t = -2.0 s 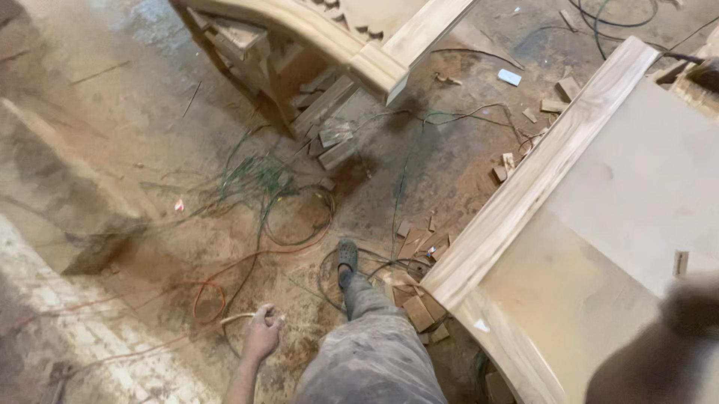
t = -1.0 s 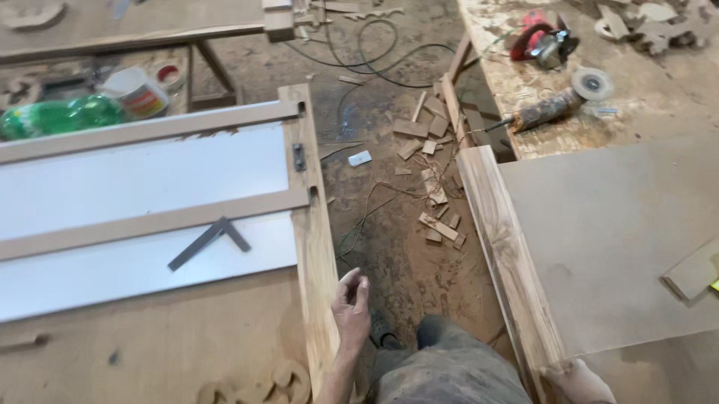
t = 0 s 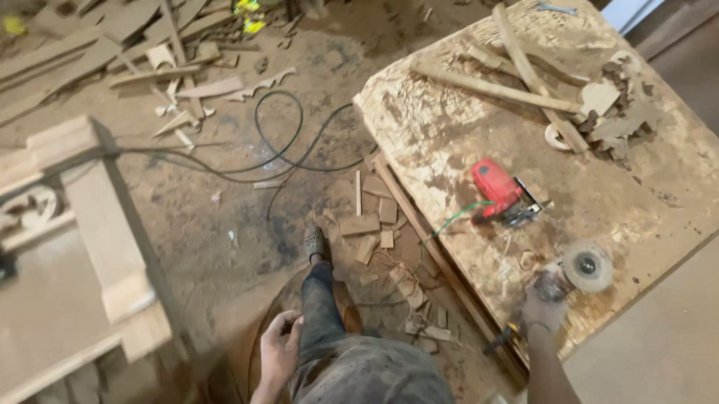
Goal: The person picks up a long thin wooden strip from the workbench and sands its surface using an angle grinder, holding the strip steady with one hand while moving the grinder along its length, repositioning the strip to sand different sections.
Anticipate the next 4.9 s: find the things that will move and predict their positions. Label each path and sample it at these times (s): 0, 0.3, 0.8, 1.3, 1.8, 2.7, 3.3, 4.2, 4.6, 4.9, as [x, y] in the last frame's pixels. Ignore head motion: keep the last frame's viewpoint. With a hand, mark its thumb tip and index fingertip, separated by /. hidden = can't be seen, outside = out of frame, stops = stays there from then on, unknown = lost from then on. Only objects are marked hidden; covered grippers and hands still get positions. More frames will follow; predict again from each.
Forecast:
yellow and grey angle grinder: [549, 290] [535, 284] [453, 203] outside [340, 1] [340, 125] [265, 160] [289, 138] [355, 103] [368, 87]
long thin wooden strip: [497, 90] [497, 90] [497, 90] [497, 90] [497, 90] [497, 90] [496, 113] [393, 133] [390, 147] [389, 144]
left hand: [303, 318]/[301, 315] [292, 212]/[291, 207] [370, 140]/[378, 141] [380, 120]/[409, 133] [298, 58]/[284, 75] [340, 159]/[346, 165] [414, 115]/[427, 106] [377, 98]/[386, 101] [385, 98]/[390, 102] [386, 96]/[389, 98]
right hand: [528, 282]/[553, 297] [525, 288]/[526, 302] [448, 259]/[451, 258] [449, 117]/[470, 135] [318, 122]/[357, 115] [333, 208]/[341, 225] [253, 196]/[259, 202] [282, 155]/[285, 172] [340, 120]/[342, 137] [352, 103]/[353, 125]

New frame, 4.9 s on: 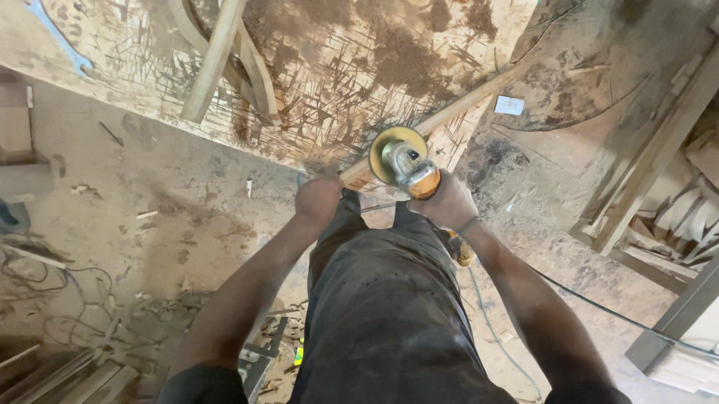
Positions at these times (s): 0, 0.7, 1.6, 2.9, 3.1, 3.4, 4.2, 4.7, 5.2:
yellow and grey angle grinder: [427, 193] [460, 174] [456, 169] [504, 148] [514, 150] [489, 154] [420, 195] [422, 194] [499, 151]
left hand: [331, 183]/[328, 179] [330, 181]/[327, 174] [327, 180]/[325, 178] [323, 178]/[319, 169] [324, 179]/[321, 174] [320, 178]/[319, 174] [325, 194]/[320, 186] [318, 190]/[313, 190] [318, 188]/[313, 185]
right hand: [413, 203]/[427, 183] [441, 179]/[458, 165] [436, 176]/[455, 162] [485, 149]/[500, 139] [489, 149]/[507, 147] [478, 152]/[496, 145] [400, 201]/[416, 185] [404, 202]/[425, 188] [477, 154]/[499, 146]

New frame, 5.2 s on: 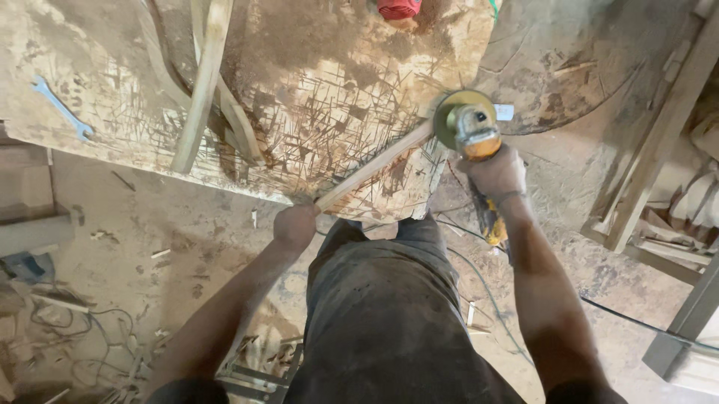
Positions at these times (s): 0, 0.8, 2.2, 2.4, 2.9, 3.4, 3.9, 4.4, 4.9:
yellow and grey angle grinder: [480, 160] [371, 224] [518, 218] [518, 237] [502, 239] [417, 204] [463, 204] [491, 224] [455, 208]
long thin wooden strip: [395, 150] [402, 145] [411, 135] [393, 143] [385, 146] [392, 143] [359, 120] [355, 107] [376, 119]
left hand: [311, 212]/[307, 210] [307, 207]/[304, 207] [336, 199]/[328, 194] [322, 205]/[308, 187] [313, 197]/[303, 183] [323, 196]/[308, 187] [295, 191]/[284, 181] [290, 177]/[283, 167] [312, 185]/[302, 171]
right hand: [458, 166]/[480, 155] [356, 238]/[371, 219] [514, 205]/[519, 192] [515, 227]/[522, 211] [495, 235]/[498, 222] [400, 214]/[411, 201] [444, 205]/[452, 195] [479, 216]/[485, 202] [436, 209]/[443, 199]

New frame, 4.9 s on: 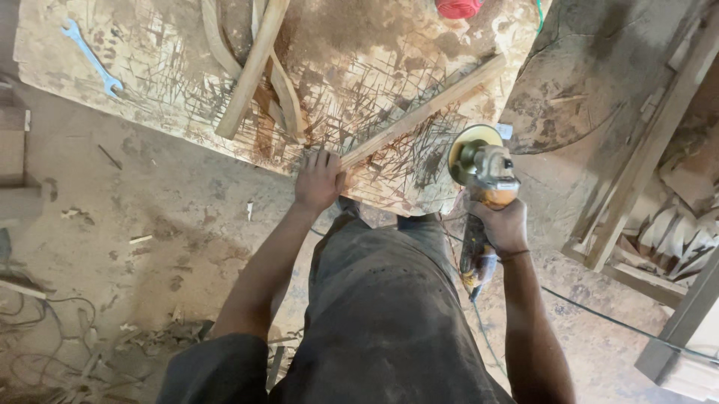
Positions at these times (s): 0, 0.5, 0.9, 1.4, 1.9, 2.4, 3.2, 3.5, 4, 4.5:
yellow and grey angle grinder: [489, 205] [425, 175] [461, 152] [452, 161] [427, 171] [426, 170] [478, 145] [446, 159] [502, 135] [491, 140]
long thin wooden strip: [416, 116] [419, 118] [415, 124] [412, 123] [417, 118] [419, 116] [411, 121] [410, 122] [398, 129] [398, 132]
left hand: [344, 174]/[336, 158] [344, 174]/[331, 162] [343, 175]/[331, 166] [341, 175]/[328, 166] [342, 173]/[329, 161] [344, 173]/[330, 160] [338, 174]/[326, 165] [336, 172]/[326, 164] [332, 178]/[323, 166] [327, 178]/[317, 171]
right hand: [471, 205]/[476, 196] [412, 185]/[427, 168] [436, 162]/[451, 152] [431, 167]/[448, 155] [417, 179]/[434, 162] [416, 181]/[431, 166] [453, 151]/[470, 143] [432, 164]/[451, 148] [486, 136]/[497, 127] [478, 144]/[488, 132]

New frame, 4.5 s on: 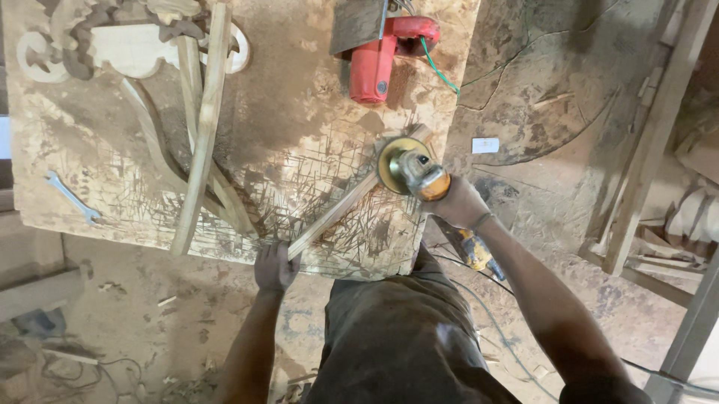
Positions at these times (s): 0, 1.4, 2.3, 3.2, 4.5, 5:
yellow and grey angle grinder: [438, 198] [398, 221] [438, 199] [506, 258] [392, 241] [392, 233]
long thin wooden strip: [358, 192] [356, 191] [355, 191] [351, 170] [369, 182] [372, 181]
left hand: [296, 249]/[287, 244] [298, 248]/[288, 239] [297, 249]/[286, 243] [301, 242]/[296, 235] [314, 242]/[300, 226] [313, 245]/[301, 232]
right hand: [425, 205]/[436, 189] [389, 235]/[405, 212] [423, 211]/[435, 200] [496, 246]/[500, 228] [373, 251]/[389, 234] [372, 241]/[390, 226]

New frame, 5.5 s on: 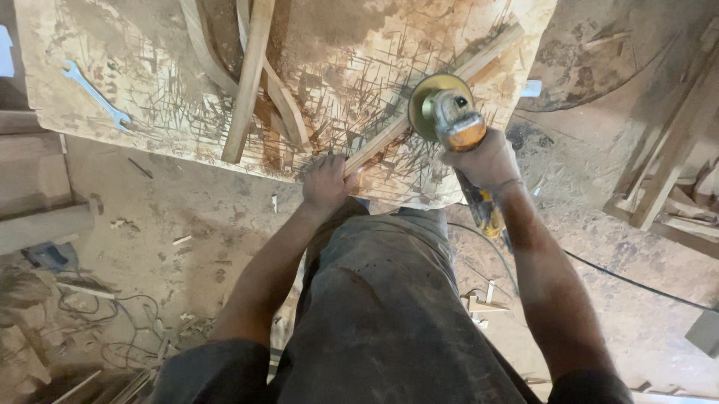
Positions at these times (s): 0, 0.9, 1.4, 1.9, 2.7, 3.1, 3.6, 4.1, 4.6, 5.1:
yellow and grey angle grinder: [466, 147] [486, 163] [446, 172] [425, 179] [443, 166] [417, 183] [479, 139] [431, 175] [477, 138] [429, 171]
left hand: [355, 172]/[342, 159] [362, 165]/[344, 155] [365, 170]/[348, 160] [368, 172]/[347, 159] [366, 174]/[349, 159] [368, 174]/[350, 160] [368, 171]/[351, 157] [362, 174]/[345, 164] [354, 187]/[341, 174] [356, 178]/[341, 168]
right hand: [441, 159]/[458, 145] [463, 167]/[473, 157] [427, 181]/[442, 162] [405, 193]/[420, 175] [416, 179]/[431, 164] [395, 196]/[414, 178] [453, 144]/[473, 133] [417, 192]/[436, 167] [460, 151]/[480, 134] [421, 189]/[440, 166]

